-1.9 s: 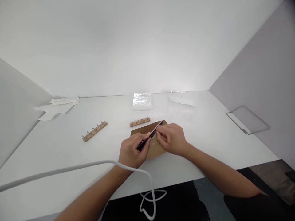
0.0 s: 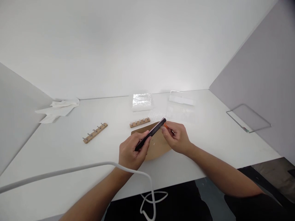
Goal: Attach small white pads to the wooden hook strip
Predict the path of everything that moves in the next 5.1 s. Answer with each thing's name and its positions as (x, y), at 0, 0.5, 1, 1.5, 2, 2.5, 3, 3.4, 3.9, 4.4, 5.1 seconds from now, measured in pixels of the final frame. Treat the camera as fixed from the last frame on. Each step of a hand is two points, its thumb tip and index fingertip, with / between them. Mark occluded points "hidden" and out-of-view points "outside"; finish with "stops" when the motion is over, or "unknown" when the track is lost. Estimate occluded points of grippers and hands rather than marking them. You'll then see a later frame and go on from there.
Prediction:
black tweezers: (151, 134) (151, 134) (154, 143) (150, 148) stops
left hand: (149, 140)/(149, 133) (149, 139)/(148, 133) (149, 140)/(152, 140) (150, 136)/(152, 136) (152, 137)/(154, 134) (151, 136)/(152, 136) (154, 139)/(154, 135) (153, 138)/(146, 130) (152, 139)/(144, 132) (152, 136)/(141, 133) (132, 128)/(123, 126)
right hand: (163, 128)/(171, 137) (164, 127)/(169, 135) (160, 126)/(160, 130) (157, 131)/(160, 136) (157, 132)/(164, 141) (156, 133)/(162, 142) (156, 134)/(164, 143) (152, 142)/(156, 128) (152, 143)/(155, 132) (151, 141)/(152, 136) (147, 118)/(151, 112)

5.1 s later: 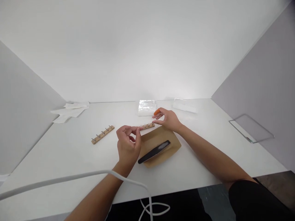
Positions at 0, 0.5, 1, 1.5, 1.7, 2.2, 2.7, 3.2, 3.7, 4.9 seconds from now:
left hand: (140, 131)/(131, 128) (138, 139)/(136, 140) (142, 141)/(139, 140) (142, 142)/(140, 146) stops
right hand: (153, 122)/(156, 117) (152, 126)/(154, 119) (152, 126)/(154, 120) (152, 126)/(154, 120) (152, 126)/(153, 120) (152, 121)/(152, 118) (151, 122)/(154, 122) (152, 123)/(154, 122) (151, 121)/(154, 121) (148, 136)/(142, 144)

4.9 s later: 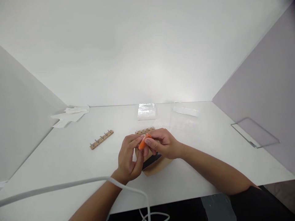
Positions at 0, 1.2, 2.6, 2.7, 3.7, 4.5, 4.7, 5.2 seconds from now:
brown paper tray: (156, 161) (156, 161) (156, 161) (156, 161) (156, 161) (156, 161) (156, 161) (170, 163)
left hand: (141, 149)/(144, 138) (140, 147)/(144, 137) (134, 147)/(137, 134) (134, 148)/(137, 134) (136, 141)/(140, 128) (138, 148)/(145, 151) (135, 146)/(143, 148) (142, 149)/(147, 149)
right hand: (146, 143)/(139, 152) (151, 141)/(139, 137) (149, 157)/(140, 156) (149, 157)/(141, 156) (153, 142)/(153, 147) (166, 133)/(165, 127) (166, 134)/(166, 133) (178, 135)/(181, 137)

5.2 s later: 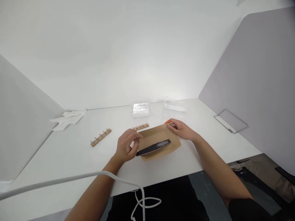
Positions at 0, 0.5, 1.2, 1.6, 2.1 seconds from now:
brown paper tray: (157, 142) (160, 143) (153, 150) stops
wooden hook strip: (141, 127) (141, 127) (141, 128) (140, 126) (159, 135)
left hand: (137, 140)/(142, 139) (148, 146)/(151, 141) (137, 132)/(134, 125) (137, 129)/(133, 123) (151, 139)/(145, 127)
right hand: (167, 126)/(170, 129) (172, 130)/(171, 133) (167, 135)/(166, 131) (169, 132)/(168, 125) (163, 138)/(163, 125)

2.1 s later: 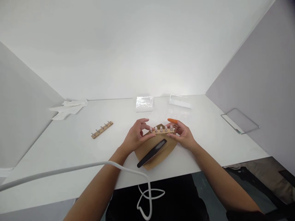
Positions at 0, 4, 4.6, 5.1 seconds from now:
left hand: (155, 135)/(148, 122) (138, 120)/(137, 118) (137, 121)/(135, 117) (139, 130)/(139, 128)

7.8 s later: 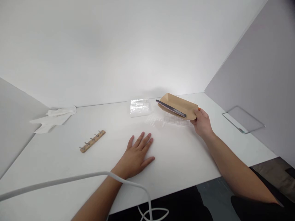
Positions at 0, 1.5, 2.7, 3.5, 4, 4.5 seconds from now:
black tweezers: (171, 109) (148, 158) (148, 158) (153, 155) (160, 129) (162, 127)
brown paper tray: (178, 107) (153, 152) (155, 155) (158, 149) (167, 125) (168, 123)
left hand: (153, 158)/(155, 139) (139, 146)/(141, 138) (136, 142)/(139, 141) (142, 140)/(141, 140) (133, 147)/(139, 135) (148, 185)/(148, 162)
right hand: (193, 109)/(195, 112) (176, 140)/(167, 132) (182, 123)/(178, 121) (171, 133)/(167, 127) (180, 120)/(176, 118) (183, 118)/(180, 116)

